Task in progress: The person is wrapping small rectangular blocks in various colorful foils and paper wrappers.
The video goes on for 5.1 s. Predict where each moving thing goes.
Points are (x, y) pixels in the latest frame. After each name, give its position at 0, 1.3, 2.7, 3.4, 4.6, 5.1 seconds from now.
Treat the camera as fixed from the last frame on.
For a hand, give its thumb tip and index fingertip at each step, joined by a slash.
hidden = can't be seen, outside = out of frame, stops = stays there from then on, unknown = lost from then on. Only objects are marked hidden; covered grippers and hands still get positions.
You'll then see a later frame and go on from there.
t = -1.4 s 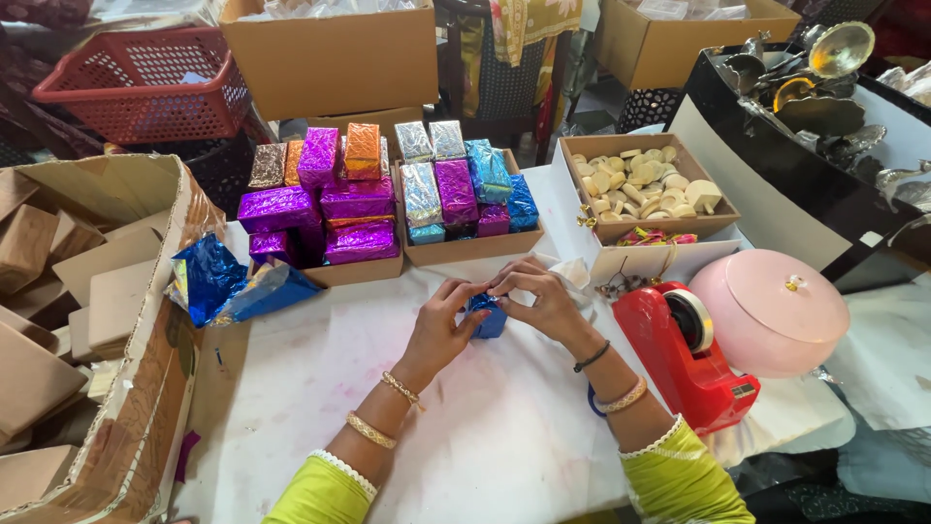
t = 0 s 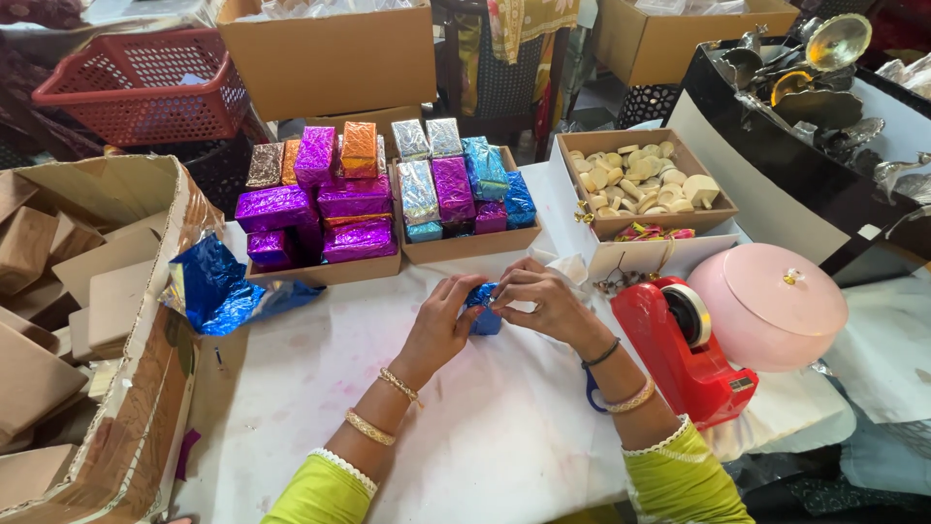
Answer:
right hand: (499, 314)/(497, 307) (553, 275)/(558, 271) (615, 315)/(608, 301) (763, 369)/(762, 360) (748, 385)/(761, 373) (747, 391)/(747, 389)

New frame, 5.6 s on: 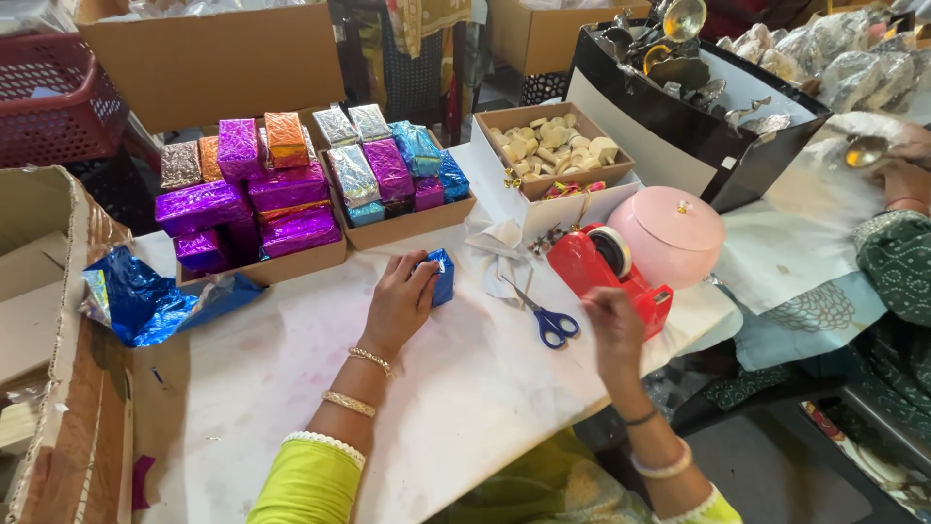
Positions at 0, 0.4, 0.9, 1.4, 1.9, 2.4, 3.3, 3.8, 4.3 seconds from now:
blue foil-wrapped block: (438, 277) (441, 281) (440, 281) (440, 280) (438, 280) (432, 278) (441, 278) (435, 265) (456, 243)
left hand: (435, 278)/(436, 266) (437, 280)/(437, 270) (437, 280)/(436, 268) (435, 278)/(431, 269) (434, 278)/(428, 272) (433, 281)/(413, 248) (441, 290)/(438, 259) (425, 291)/(448, 260) (402, 288)/(414, 249)
right hand: (585, 305)/(593, 300) (446, 258)/(452, 258) (443, 263)/(451, 262) (444, 266)/(444, 261) (446, 276)/(435, 258) (460, 267)/(450, 253) (461, 257)/(445, 263) (469, 248)/(442, 249) (470, 250)/(467, 230)

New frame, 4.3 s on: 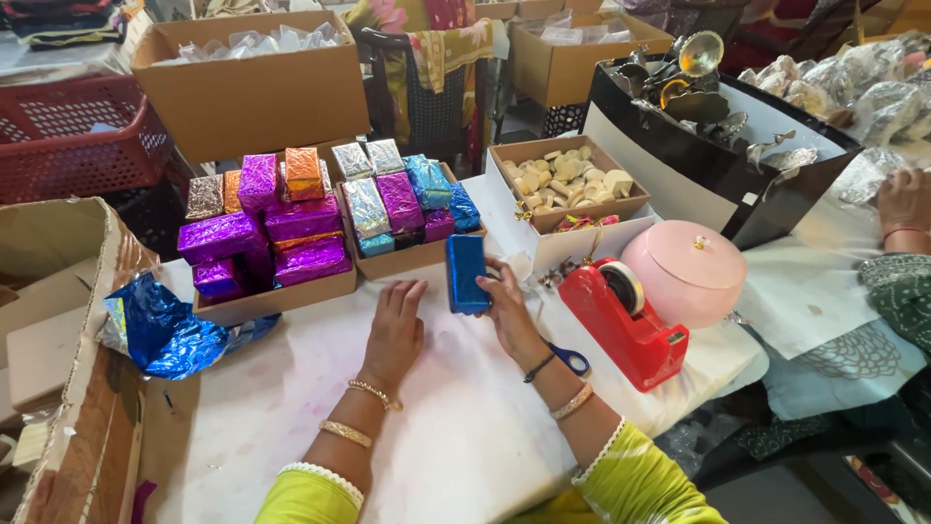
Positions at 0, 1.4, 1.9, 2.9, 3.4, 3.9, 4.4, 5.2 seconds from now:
blue foil-wrapped block: (467, 274) (464, 198) stops
left hand: (411, 319)/(422, 280) (425, 330)/(434, 313) (425, 332)/(436, 314) (525, 298)/(548, 291) (531, 292)/(531, 290) (546, 265)/(526, 271) (552, 276)/(553, 272) (548, 273)/(555, 255)
right hand: (479, 281)/(478, 261) (474, 187)/(479, 190) (520, 242)/(506, 259) (456, 440)/(459, 436) (455, 442)/(461, 433) (454, 441)/(462, 432) (448, 448)/(447, 437) (451, 442)/(451, 432)

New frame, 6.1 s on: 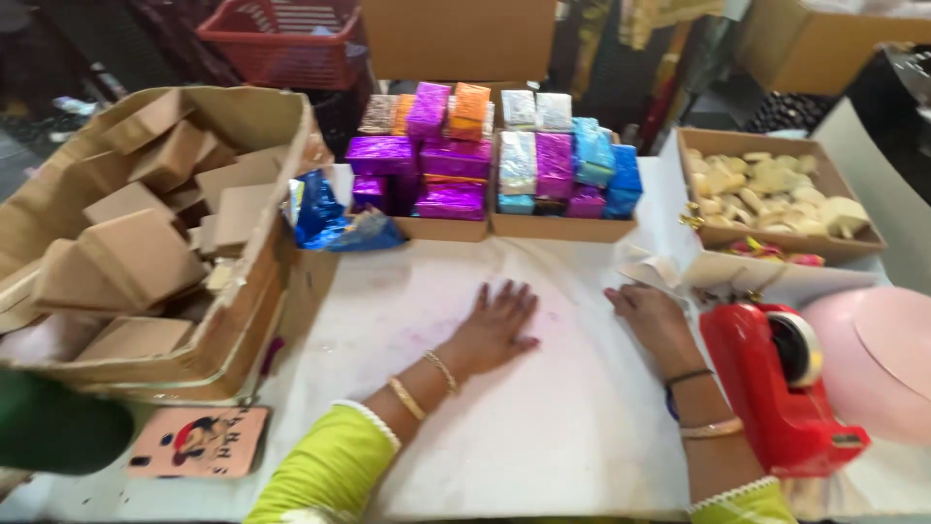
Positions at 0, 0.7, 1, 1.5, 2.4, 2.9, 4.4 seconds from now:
left hand: (536, 343)/(532, 297) (555, 363)/(555, 315) (551, 357)/(556, 312) (561, 318)/(561, 316) (559, 317)/(561, 313) (564, 319)/(566, 312) (566, 319)/(566, 314)
right hand: (605, 297)/(620, 313) (622, 310)/(631, 319) (614, 310)/(625, 315) (600, 316)/(608, 315) stops

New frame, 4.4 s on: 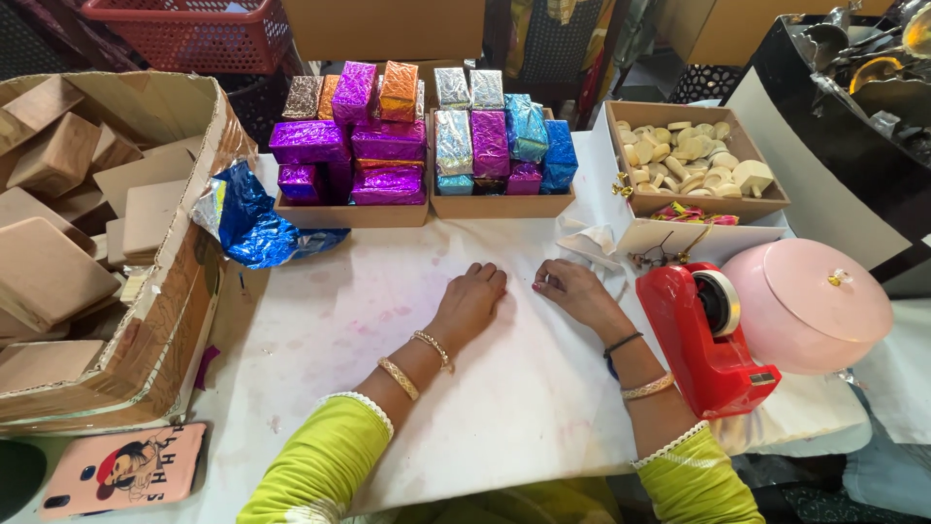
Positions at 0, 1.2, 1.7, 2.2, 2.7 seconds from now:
left hand: (501, 293)/(500, 289) (104, 308)/(96, 312) (116, 308)/(108, 312) (126, 264)/(125, 267) (167, 294)/(151, 309)

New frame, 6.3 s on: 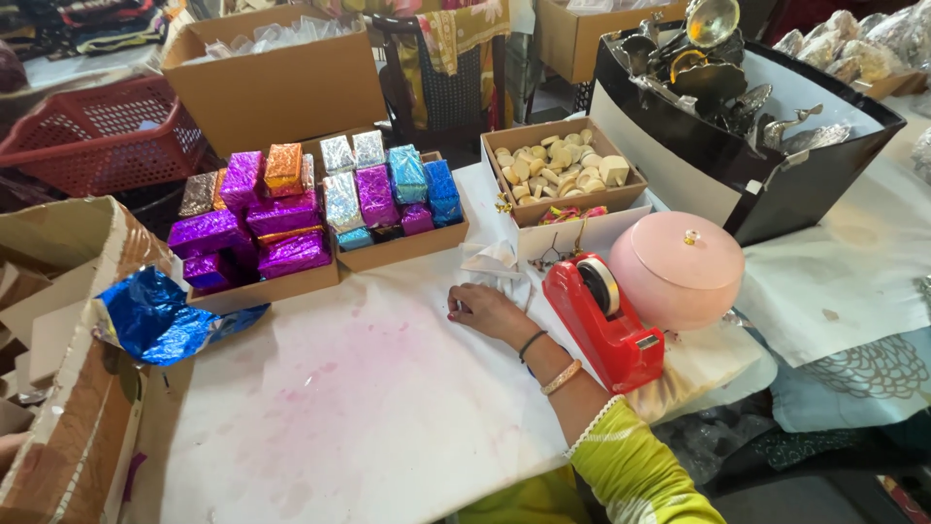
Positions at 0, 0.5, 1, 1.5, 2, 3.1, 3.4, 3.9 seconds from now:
wooden block with two round holes: hidden hidden outside (397, 299) (381, 305) (414, 328) (401, 334) (384, 336)
plain flat wooden block: hidden hidden hidden (418, 327) (435, 292) (439, 304) (439, 314) (439, 314)
right hand: (451, 317)/(457, 311) (451, 320)/(457, 311) (452, 317)/(457, 310) (435, 304)/(425, 296) (447, 285)/(453, 276) (448, 285)/(448, 283) (483, 253)/(484, 258) (471, 261)/(486, 263)

